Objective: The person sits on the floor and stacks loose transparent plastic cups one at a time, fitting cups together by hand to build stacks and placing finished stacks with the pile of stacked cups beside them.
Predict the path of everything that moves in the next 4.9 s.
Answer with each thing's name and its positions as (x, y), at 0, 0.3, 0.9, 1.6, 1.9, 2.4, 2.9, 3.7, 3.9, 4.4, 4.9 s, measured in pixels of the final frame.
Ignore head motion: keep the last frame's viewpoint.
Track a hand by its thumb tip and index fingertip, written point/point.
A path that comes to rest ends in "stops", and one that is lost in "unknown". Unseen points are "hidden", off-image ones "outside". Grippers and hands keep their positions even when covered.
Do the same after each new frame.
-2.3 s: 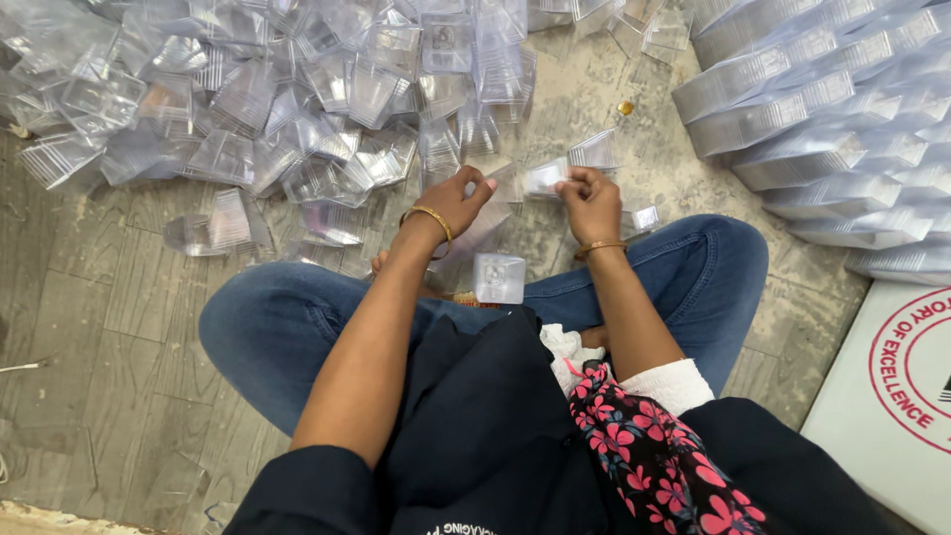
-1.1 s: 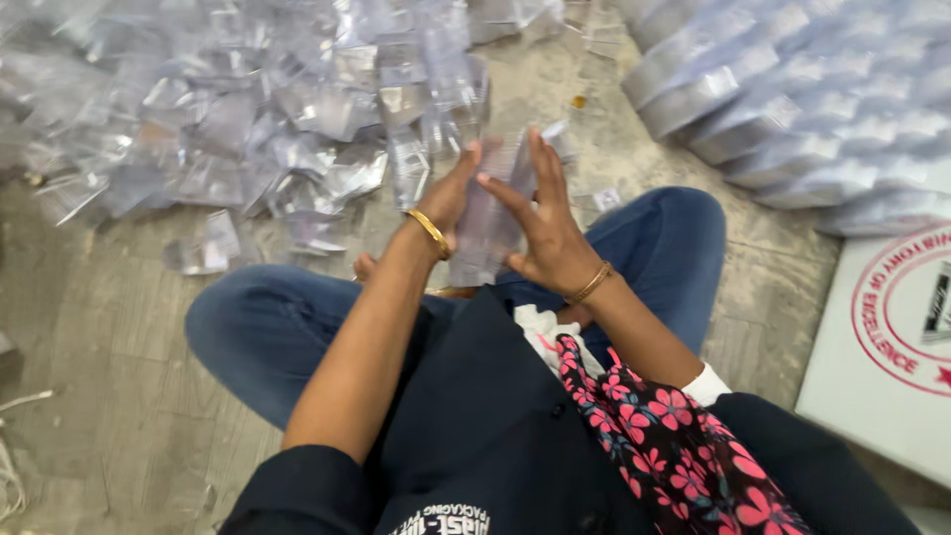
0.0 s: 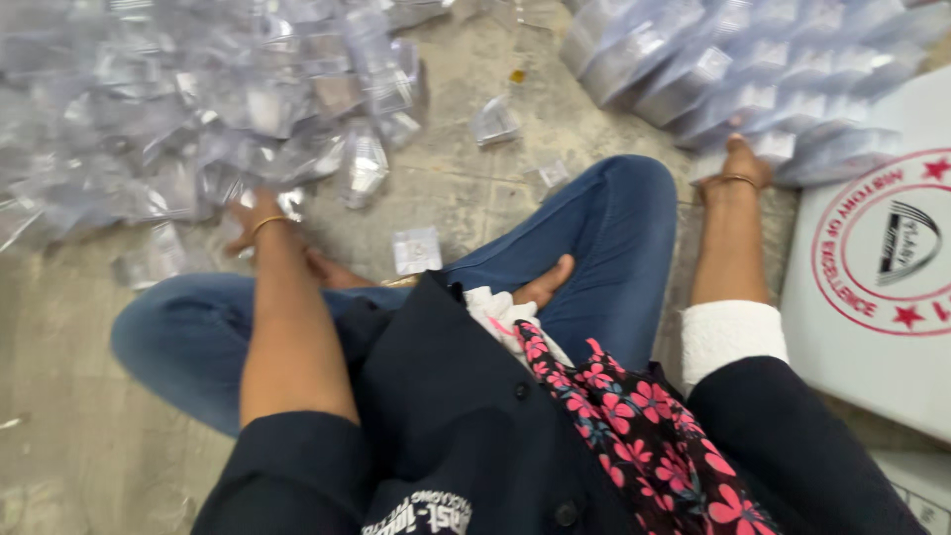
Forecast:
tall stack of clear plastic cups: hidden hidden hidden (381, 163) (380, 164) (416, 191) (387, 164) (415, 188) (393, 176) stops
clear plastic cup: hidden hidden (430, 160) (430, 160) (430, 160) (443, 167) (454, 173) hidden hidden hidden hidden
clear plastic cup: hidden hidden hidden (455, 118) (455, 118) (455, 118) (455, 118) (466, 122) (468, 123) (487, 151) (448, 152)
left hand: (260, 172)/(222, 194) (335, 143)/(305, 130) (332, 165)/(317, 125) (372, 128)/(387, 119) (385, 139)/(381, 134) (426, 171)/(438, 151) (387, 136)/(388, 127) (412, 162)/(419, 132) (386, 137)/(394, 131) (384, 132)/(386, 141) (386, 133)/(385, 142)
right hand: (731, 121)/(752, 126) (721, 156)/(745, 144) (476, 173)/(488, 156) (474, 193)/(471, 196) (474, 210)/(474, 209) (454, 165)/(439, 164) (471, 156)/(473, 148) (445, 150)/(438, 136) (483, 131)/(492, 104) (506, 164)/(519, 146) (468, 180)/(476, 158)

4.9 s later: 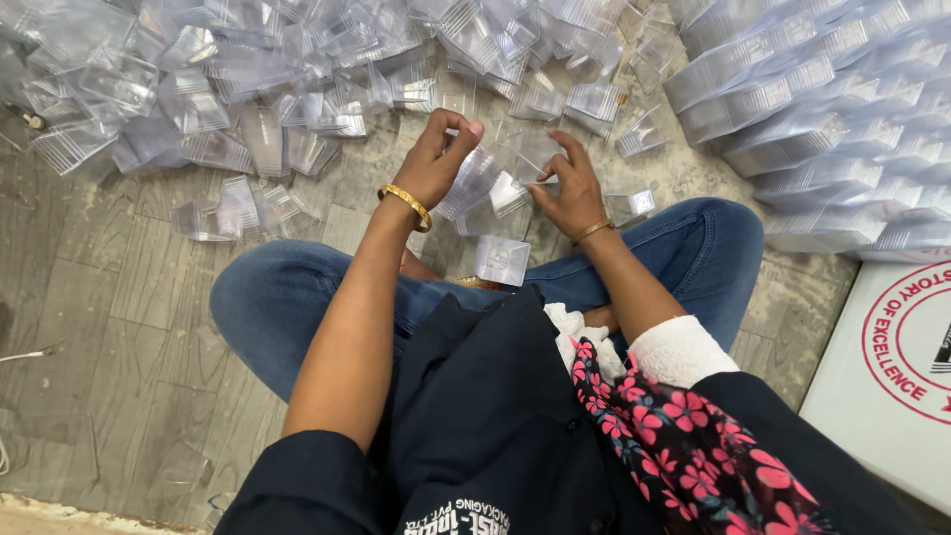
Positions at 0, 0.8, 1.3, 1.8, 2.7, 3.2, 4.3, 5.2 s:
tall stack of clear plastic cups: (467, 175) (461, 188) (460, 184) (465, 182) (447, 144) (449, 146) (458, 168) (453, 168)
clear plastic cup: (526, 158) (547, 172) (536, 216) (563, 200) hidden hidden hidden hidden
left hand: (476, 128)/(466, 135) (476, 138)/(469, 149) (472, 128)/(461, 144) (479, 133)/(464, 151) (423, 86)/(444, 84) (427, 90)/(438, 89) (459, 117)/(451, 127) (452, 120)/(445, 121)
right hand: (531, 187)/(546, 168) (568, 169)/(559, 158) (552, 235)/(550, 197) (584, 195)/(574, 186) (498, 161)/(487, 127) (568, 179)/(552, 159) (563, 154)/(576, 139) (517, 125)/(504, 112)

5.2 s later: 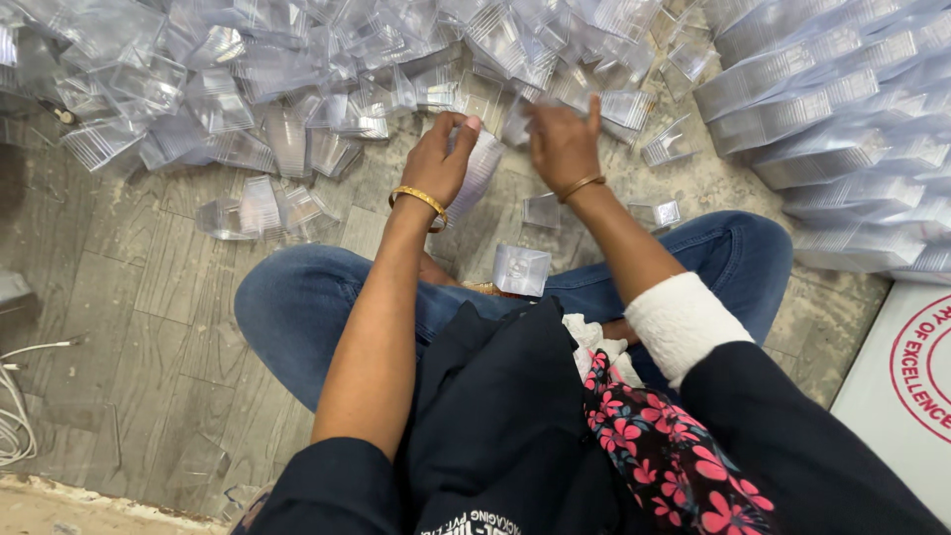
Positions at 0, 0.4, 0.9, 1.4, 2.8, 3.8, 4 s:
tall stack of clear plastic cups: (473, 171) (491, 187) (489, 191) (510, 178) (502, 178) (826, 268) (846, 257)
stack of square clear cups: (522, 270) (522, 270) (522, 270) (522, 270) (522, 270) (505, 252) (503, 240)
left hand: (475, 123)/(466, 122) (499, 142)/(499, 126) (499, 141)/(499, 128) (500, 134)/(512, 117) (447, 94)/(511, 91) (501, 253)/(513, 219) (488, 229)/(500, 207)
right hand: (539, 128)/(526, 115) (562, 127)/(552, 121) (681, 136)/(682, 132) (586, 142)/(572, 127) (478, 257)/(503, 145) (910, 275)/(865, 232) (947, 268)/(884, 253)

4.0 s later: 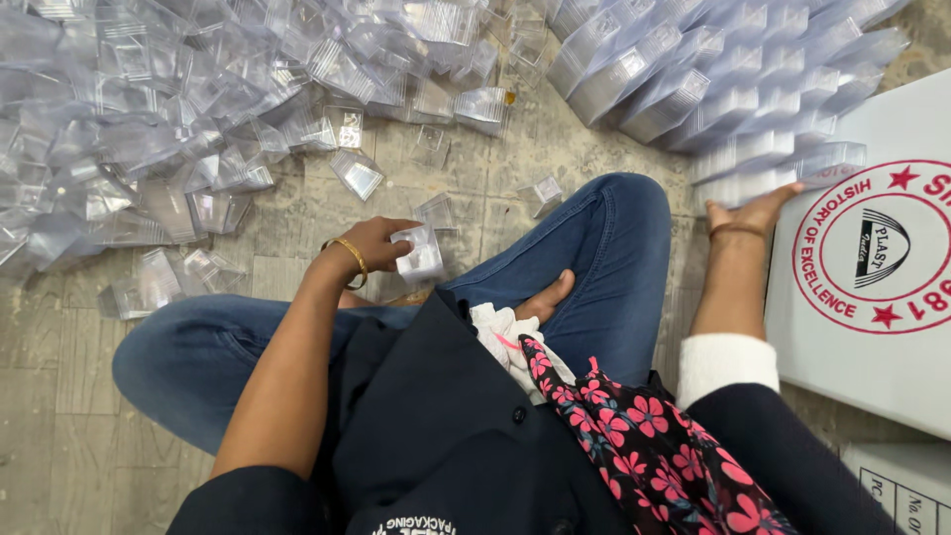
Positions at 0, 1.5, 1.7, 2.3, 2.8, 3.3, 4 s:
tall stack of clear plastic cups: (743, 189) (762, 183) stops
left hand: (411, 248)/(420, 225) (353, 193)/(370, 164) (351, 185)/(363, 160) (357, 196)/(364, 181) (277, 38)/(262, 5) (354, 102)/(334, 68) (340, 18)/outside

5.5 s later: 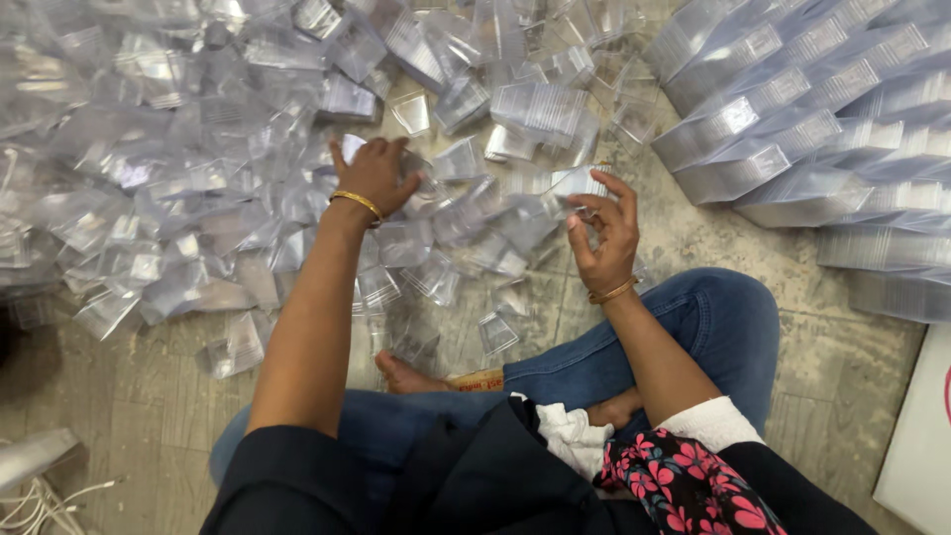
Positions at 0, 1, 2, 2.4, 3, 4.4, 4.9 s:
left hand: (420, 177)/(405, 141) (499, 302)/(467, 219) (434, 286)/(423, 256) (461, 259)/(447, 238) (232, 257)/(196, 287) (228, 107)/(187, 74) (341, 65)/(291, 36)
right hand: (572, 215)/(573, 200) (509, 309)/(524, 236) (475, 299)/(471, 263) (501, 316)/(500, 267) (479, 335)/(473, 294) (476, 335)/(472, 293) (481, 330)/(480, 288)

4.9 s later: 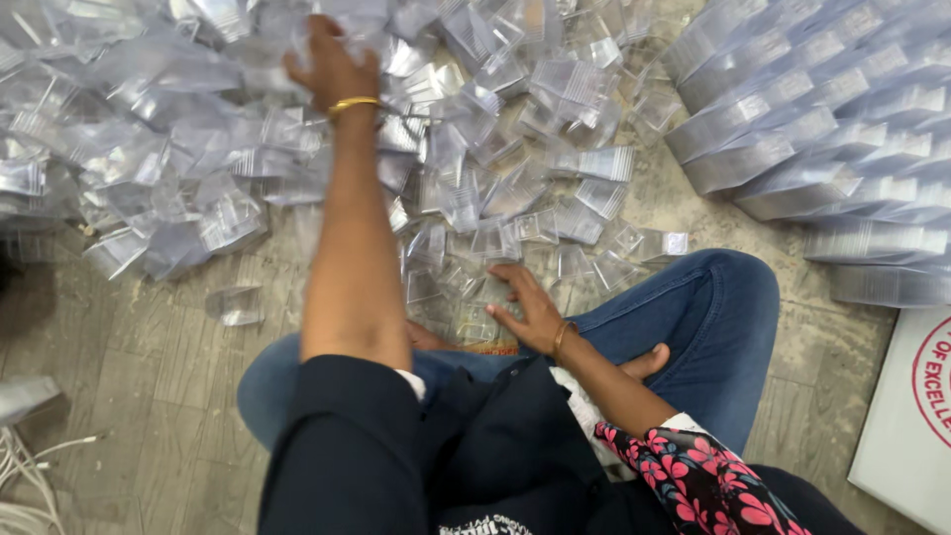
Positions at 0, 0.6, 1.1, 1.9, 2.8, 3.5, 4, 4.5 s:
short stack of clear plastic cups: hidden hidden hidden (392, 112) (483, 219) (472, 225) (465, 218) (498, 238)
left hand: (376, 42)/(334, 6) (368, 108)/(362, 75) (338, 155)/(340, 140) (360, 93)/(357, 108) (492, 211)/(470, 170) (487, 198)/(488, 184) (473, 197)/(485, 173) (496, 233)/(520, 206)
right hand: (488, 309)/(489, 269) (606, 220)/(617, 194) (610, 214)/(615, 194) (621, 214)/(620, 197) (538, 225)/(537, 180) (567, 195)/(567, 186) (530, 231)/(527, 225) (540, 244)/(535, 231)

